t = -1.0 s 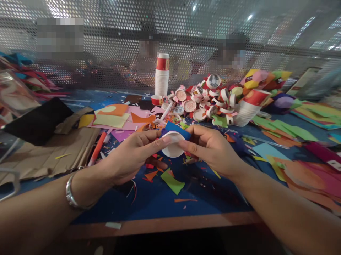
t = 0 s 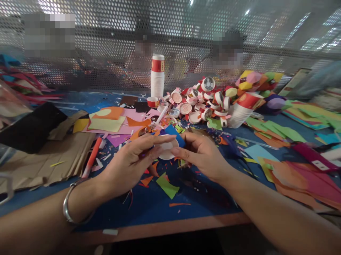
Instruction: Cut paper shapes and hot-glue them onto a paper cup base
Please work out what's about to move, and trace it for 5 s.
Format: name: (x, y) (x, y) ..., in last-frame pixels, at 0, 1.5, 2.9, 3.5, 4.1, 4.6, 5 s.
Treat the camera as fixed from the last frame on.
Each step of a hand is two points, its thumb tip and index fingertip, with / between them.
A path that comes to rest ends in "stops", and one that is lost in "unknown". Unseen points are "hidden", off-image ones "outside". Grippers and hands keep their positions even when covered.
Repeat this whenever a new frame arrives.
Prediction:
white paper cup base with blue paper: (168, 145) (157, 138) (160, 142) (159, 144) (159, 143) (162, 145) (163, 147)
blue hot glue gun: (231, 147) (231, 147) (231, 147) (244, 145) (251, 135) (222, 139) (223, 141)
left hand: (164, 150)/(175, 137) (159, 148)/(162, 128) (163, 153)/(166, 136) (162, 153)/(165, 136) (163, 153)/(167, 134) (164, 156)/(168, 139) (164, 159)/(171, 142)
right hand: (171, 153)/(174, 149) (218, 147)/(220, 149) (231, 152)/(234, 153) (236, 139)/(239, 139) (243, 136)/(239, 140) (211, 160)/(232, 174) (210, 161)/(220, 173)

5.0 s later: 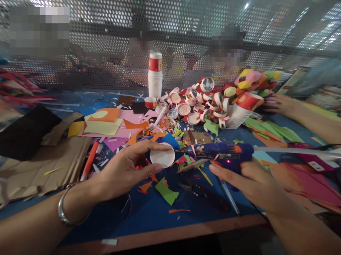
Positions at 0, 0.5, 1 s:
right hand: (210, 168)/(220, 178) (211, 167)/(220, 179) (211, 167)/(226, 181)

